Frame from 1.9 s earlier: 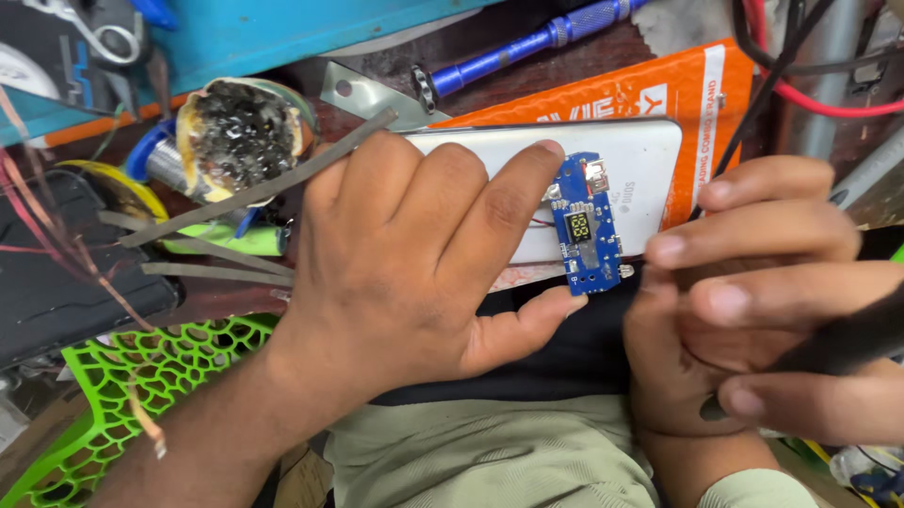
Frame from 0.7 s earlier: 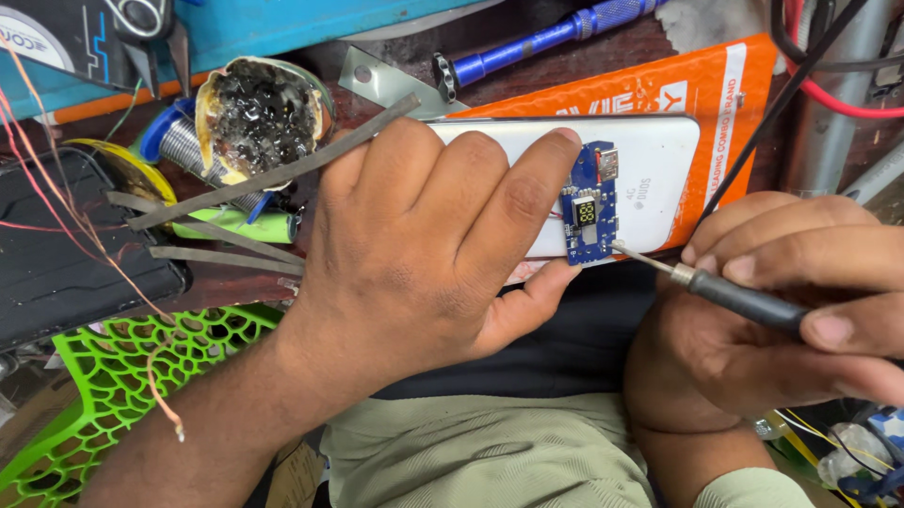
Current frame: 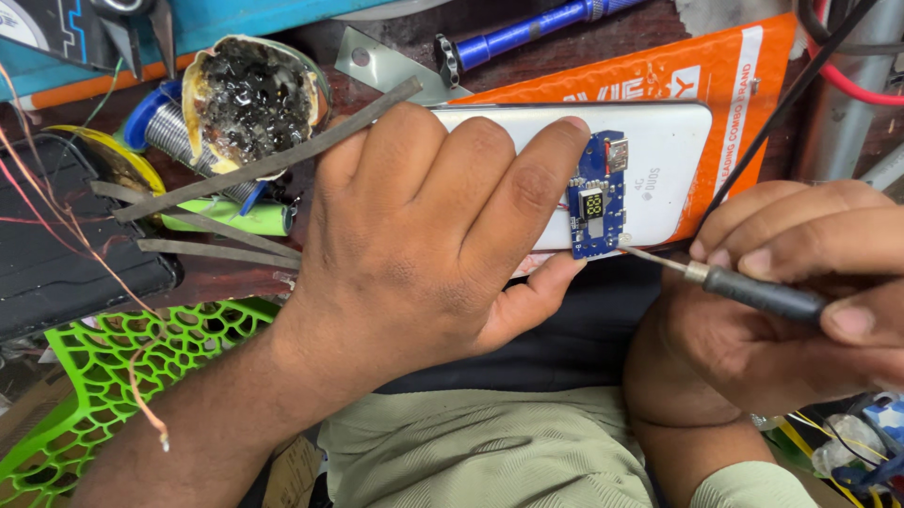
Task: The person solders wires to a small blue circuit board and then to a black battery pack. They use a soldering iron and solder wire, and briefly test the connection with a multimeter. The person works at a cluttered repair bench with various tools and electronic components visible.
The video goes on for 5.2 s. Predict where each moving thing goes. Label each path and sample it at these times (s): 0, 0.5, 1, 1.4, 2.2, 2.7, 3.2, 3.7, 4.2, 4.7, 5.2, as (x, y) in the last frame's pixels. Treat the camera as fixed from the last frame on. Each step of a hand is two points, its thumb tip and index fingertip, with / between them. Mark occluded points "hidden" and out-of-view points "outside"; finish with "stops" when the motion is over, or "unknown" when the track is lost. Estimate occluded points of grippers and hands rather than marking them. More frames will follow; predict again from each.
small blue circuit board: (597, 195) (601, 193) (603, 236) outside outside (670, 479) (665, 491) (646, 475) (636, 478) (639, 431) (662, 407)
black-handled soldering iron: (763, 295) (754, 295) (813, 356) outside outside outside outside (897, 494) outside outside outside
thin twisted red and blue wire: (561, 206) (561, 206) (561, 206) (561, 206) (561, 206) (561, 206) (561, 206) (561, 206) (561, 206) (561, 206) (516, 275)
left hand: (555, 270)/(573, 124) (560, 266)/(573, 125) (559, 302)/(574, 171) outside outside unknown
right hand: outside/(815, 283) (887, 413)/(807, 289) outside/(841, 324) (628, 493)/outside outside (675, 496)/outside (677, 449)/outside (670, 437)/outside (657, 451)/outside (669, 450)/outside (677, 420)/outside

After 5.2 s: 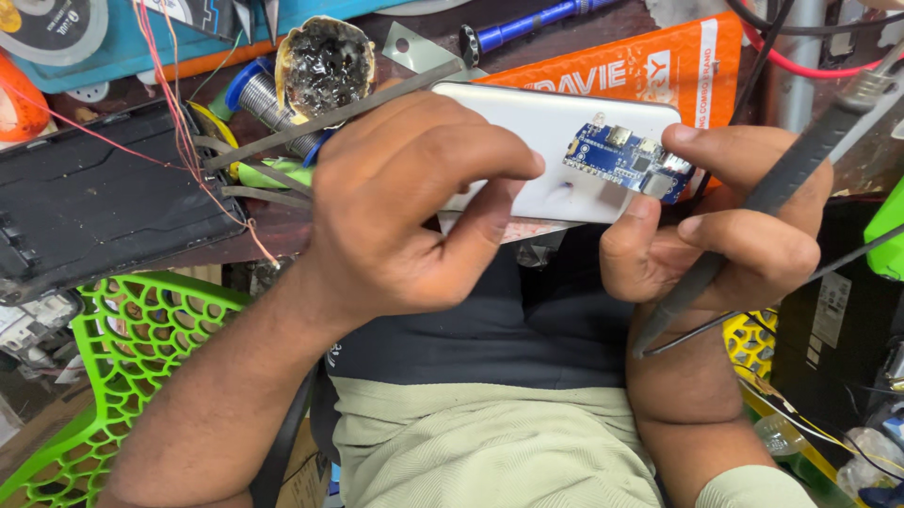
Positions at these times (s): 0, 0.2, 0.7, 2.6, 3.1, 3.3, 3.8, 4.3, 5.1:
small blue circuit board: (629, 161) (628, 160) (637, 160) hidden hidden hidden hidden (626, 102) (549, 262)
black-handled soldering iron: (791, 169) (798, 168) (805, 170) hidden hidden hidden hidden hidden outside
black battery pack casing with cables: (107, 198) (107, 198) (107, 198) (107, 198) (107, 198) (107, 198) (107, 198) (107, 198) (112, 222)
thin twisted red and blue wire: (534, 209) (528, 215) (526, 232) hidden hidden hidden hidden hidden (523, 325)
left hand: (498, 178)/(515, 166) (496, 193)/(528, 163) (527, 233)/(550, 204) (405, 354)/(393, 343) (338, 370)/(319, 366) (321, 397)/(296, 389) (316, 446)/(280, 414) outside/(258, 498) (86, 468)/outside

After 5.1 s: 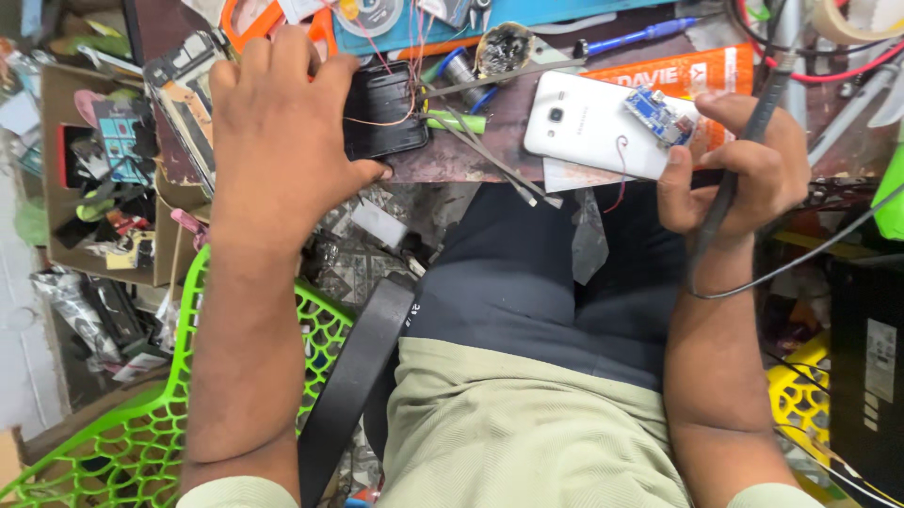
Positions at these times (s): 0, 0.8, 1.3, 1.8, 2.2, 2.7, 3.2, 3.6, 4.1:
small blue circuit board: (658, 117) (672, 130) stops
black-handled soldering iron: (750, 141) outside outside outside outside outside outside (867, 309) (828, 286)
black battery pack casing with cables: (346, 113) (431, 236) (641, 309) (674, 360) (697, 371) (678, 360) (665, 362) (626, 356) (621, 346)
left hand: (377, 170)/(349, 69) (524, 356)/(507, 228) (717, 412)/(675, 290) (737, 496)/(694, 379) (724, 479)/(782, 504) (707, 446)/(736, 449) (678, 373)/(704, 368) (640, 306)/(629, 281) (623, 281)/(612, 267)
right hand: (680, 137)/(718, 148) outside/(894, 237) (843, 404)/outside (813, 383)/outside (797, 363)/(902, 395) (786, 356)/(890, 386) (766, 357)/(877, 392) (679, 345)/(814, 367) (662, 329)/(791, 335)

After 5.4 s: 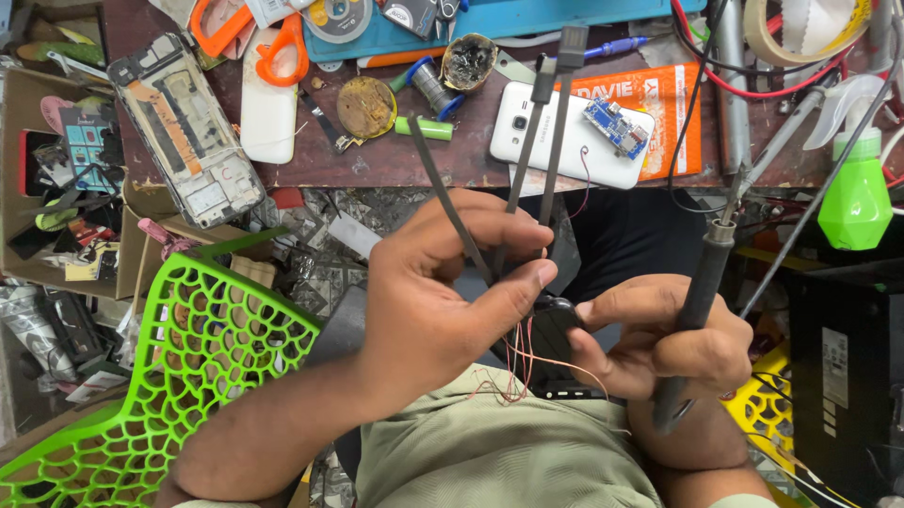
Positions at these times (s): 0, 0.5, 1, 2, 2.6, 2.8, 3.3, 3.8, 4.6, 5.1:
black-handled soldering iron: (702, 289) (691, 279) (691, 286) (757, 271) (783, 292) (790, 291) (793, 299) (792, 295) (789, 295) (780, 299)
black battery pack casing with cables: (554, 346) (548, 340) (541, 349) (571, 355) (586, 354) (587, 357) (595, 369) (591, 368) (591, 368) (599, 353)
left hand: (541, 274)/(534, 239) (533, 264)/(532, 232) (528, 271)/(526, 242) (523, 265)/(537, 237) (489, 300)/(518, 259) (526, 314)/(546, 280) (543, 363)/(578, 346) (542, 388)/(560, 357) (538, 398)/(590, 354) (543, 354)/(577, 332)
right hand: (572, 327)/(658, 335) (568, 321)/(649, 329) (566, 326)/(653, 329) (615, 319)/(717, 341) (634, 320)/(737, 349) (637, 324)/(738, 352) (640, 326)/(739, 349) (642, 325)/(740, 345) (641, 327)/(736, 347) (649, 316)/(737, 331)

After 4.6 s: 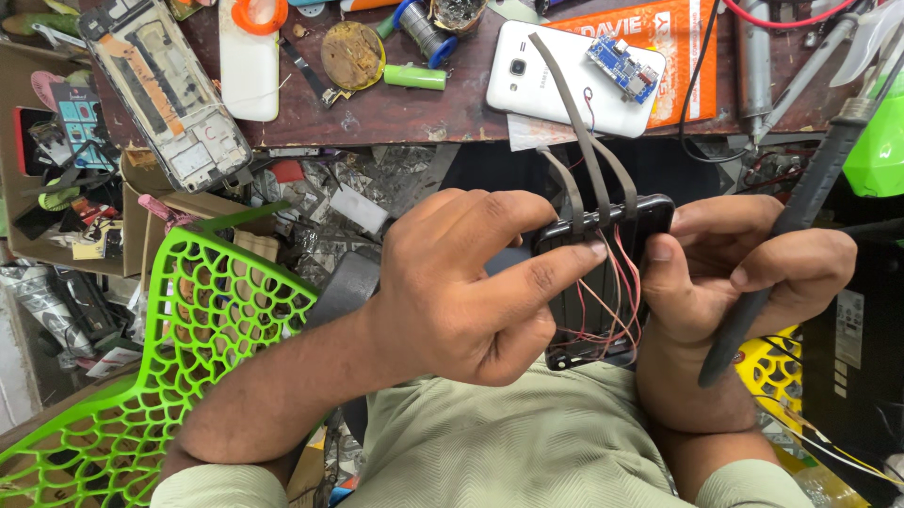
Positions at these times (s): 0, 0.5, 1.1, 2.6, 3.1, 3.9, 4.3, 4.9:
small blue circuit board: (621, 68) (621, 68) (621, 68) (621, 68) (623, 29) (625, 46) (634, 48) (634, 48)
black-handled soldering iron: (814, 190) (802, 204) (808, 181) (801, 60) outside outside outside outside
black battery pack casing with cables: (596, 285) (610, 273) (580, 265) (234, 17) outside (240, 2) stops
thin twisted red and blue wire: (590, 116) (590, 116) (590, 116) (590, 116) (590, 116) (590, 116) (590, 116) (624, 82)
left hand: (538, 305)/(593, 248) (545, 264)/(580, 233) (531, 255)/(564, 227) (186, 12)/outside outside outside (663, 33)/(671, 6) outside
right hand: (649, 240)/(753, 256) (659, 234)/(753, 246) (701, 219)/(761, 239) (679, 62)/(729, 98) outside/(685, 4) outside (768, 6)/(823, 28) outside

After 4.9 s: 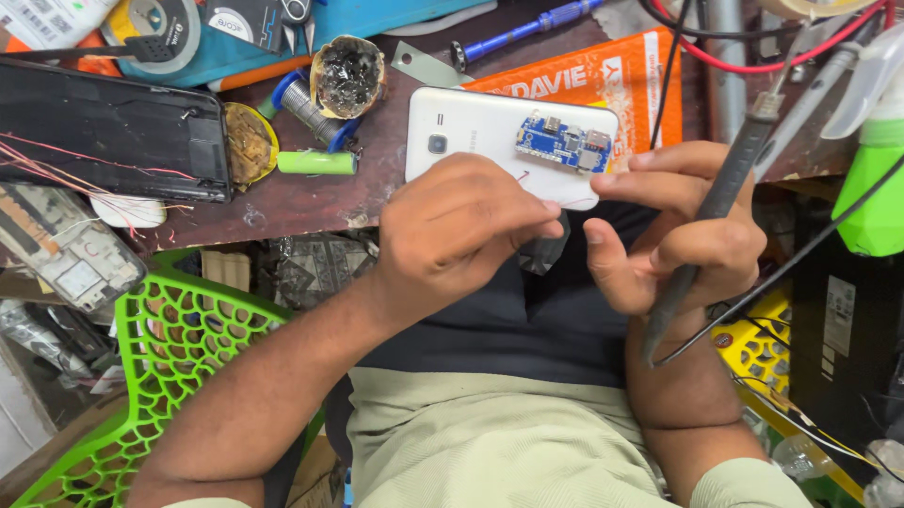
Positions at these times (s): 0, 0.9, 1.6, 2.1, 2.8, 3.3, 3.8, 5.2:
black-handled soldering iron: (727, 183) (670, 132) (692, 121) (675, 118) (723, 101) (693, 130) (700, 135) (753, 123)
thin twisted red and blue wire: (557, 206) (553, 219) (574, 211) (568, 211) (557, 218) (558, 223) (556, 226) (575, 210)
left hand: (554, 229)/(550, 206) (539, 185)/(506, 154) (543, 169)/(528, 143) (530, 162)/(516, 142) (520, 164)/(508, 138) (510, 173)/(513, 148) (508, 170)/(514, 148) (524, 171)/(530, 149)
right hand: (588, 211)/(663, 231) (551, 175)/(623, 178) (553, 163)/(628, 162) (534, 168)/(607, 163) (576, 138)/(666, 147) (557, 169)/(641, 171) (566, 171)/(647, 176) (604, 159)/(690, 165)

